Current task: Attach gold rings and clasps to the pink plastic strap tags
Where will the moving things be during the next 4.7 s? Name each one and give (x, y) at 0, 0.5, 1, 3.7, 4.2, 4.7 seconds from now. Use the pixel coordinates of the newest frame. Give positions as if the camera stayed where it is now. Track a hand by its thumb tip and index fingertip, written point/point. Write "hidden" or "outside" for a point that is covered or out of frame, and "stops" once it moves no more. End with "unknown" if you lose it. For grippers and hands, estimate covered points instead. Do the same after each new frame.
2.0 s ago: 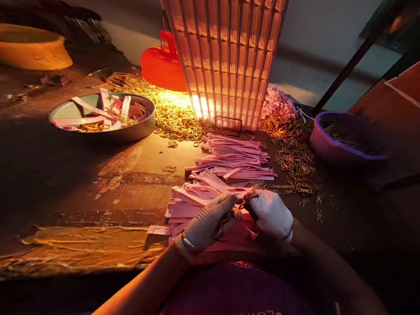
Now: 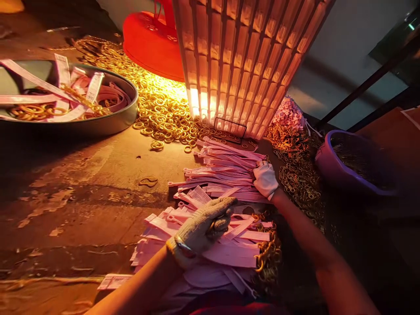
pink plastic strap tag: hidden (248, 200) (231, 245) hidden hidden hidden
left hand: (233, 201)/(235, 201) (227, 192)/(232, 190) unknown
right hand: (257, 179)/(255, 175) (259, 227)/(258, 233) (227, 300)/(229, 302) unknown

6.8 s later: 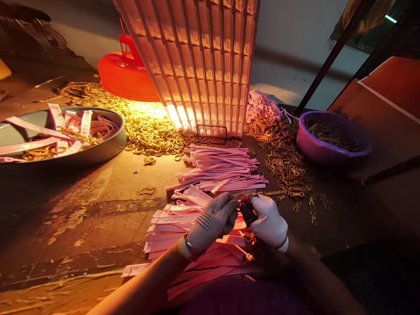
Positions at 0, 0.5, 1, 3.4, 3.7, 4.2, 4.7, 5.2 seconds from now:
handful of gold rings: hidden hidden hidden (210, 207) (217, 212) (225, 229) (227, 227) (230, 225)
bunch of gold clasps: hidden hidden hidden hidden hidden (241, 199) (249, 200) (277, 200)
left hand: (240, 201)/(233, 213) (240, 151)/(239, 152) (246, 155)/(244, 151) (214, 183)/(230, 194) (220, 190)/(237, 195) (242, 215)/(248, 203) (245, 211)/(249, 205) (243, 201)/(250, 214)
right hand: (245, 212)/(245, 214) (252, 187)/(249, 189) (251, 192)/(247, 188) (287, 184)/(285, 183) (286, 183)/(284, 183) (242, 207)/(234, 193) (245, 213)/(242, 195) (276, 204)/(271, 191)

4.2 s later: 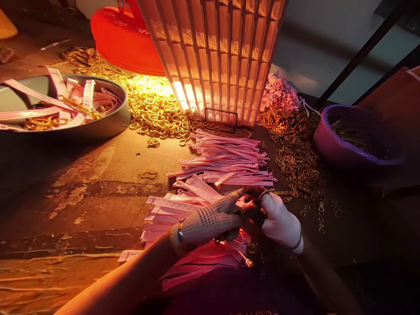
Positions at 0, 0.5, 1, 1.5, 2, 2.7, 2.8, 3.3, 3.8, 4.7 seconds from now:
handful of gold rings: (226, 233) (230, 233) (233, 230) (236, 229) (230, 233) hidden hidden hidden hidden hidden
bunch of gold clasps: (248, 201) (257, 204) (290, 208) hidden hidden (245, 214) (247, 213) (242, 210) (245, 211) (242, 212)
left hand: (247, 220)/(255, 205) (251, 219)/(256, 209) (250, 205)/(256, 219) (252, 212)/(257, 202) (245, 212)/(254, 209) (246, 218)/(247, 199) (244, 215)/(245, 197) (237, 213)/(241, 201) (233, 213)/(239, 192) (233, 211)/(234, 209)
right hand: (247, 211)/(241, 194) (250, 217)/(249, 197) (287, 212)/(283, 197) (304, 200)/(303, 200) (300, 197)/(293, 189) (236, 231)/(232, 210) (239, 225)/(236, 208) (237, 218)/(242, 202) (242, 217)/(244, 204) (239, 219)/(239, 205)

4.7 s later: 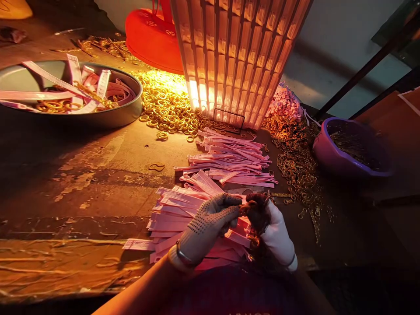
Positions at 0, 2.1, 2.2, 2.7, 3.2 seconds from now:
handful of gold rings: hidden hidden (217, 208) (229, 222) hidden
bunch of gold clasps: (250, 206) (282, 212) (268, 197) (250, 201) hidden
left hand: (242, 205)/(241, 204) (227, 187)/(228, 180) (229, 195)/(231, 191) (244, 202)/(242, 201) (237, 204)/(234, 193)
right hand: (248, 212)/(247, 200) (275, 217)/(272, 207) (267, 201)/(266, 192) (246, 207)/(242, 196) (245, 218)/(240, 209)

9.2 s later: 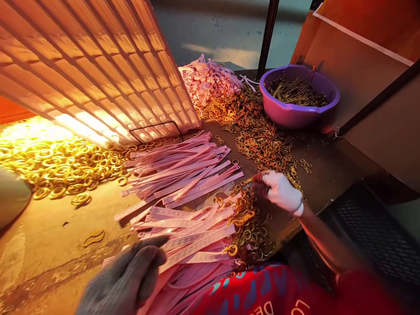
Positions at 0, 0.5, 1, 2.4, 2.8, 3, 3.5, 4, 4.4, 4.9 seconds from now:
pink plastic strap tag: hidden hidden hidden hidden hidden hidden (186, 242) (211, 269) (215, 271) (225, 266)
gold clasp: hidden hidden (212, 229) (220, 199) (236, 185) (234, 180) (234, 257) (197, 229) (209, 228) (215, 231)
left hand: (156, 244)/(160, 242) (189, 234)/(198, 225) (199, 228)/(203, 239) (196, 208)/(202, 214) (190, 215)/(196, 213) (193, 219)/(205, 215) (135, 217)/(147, 211) (183, 243)/(177, 258) (208, 243)/(213, 251) (208, 243)/(215, 246)
right hand: (256, 188)/(254, 187) (267, 167)/(264, 165) (228, 228)/(216, 224) (227, 204)/(226, 206) (245, 186)/(242, 185) (238, 181)/(236, 184) (238, 282)/(246, 276) (230, 237)/(210, 237) (228, 231)/(220, 235) (228, 236)/(224, 233)

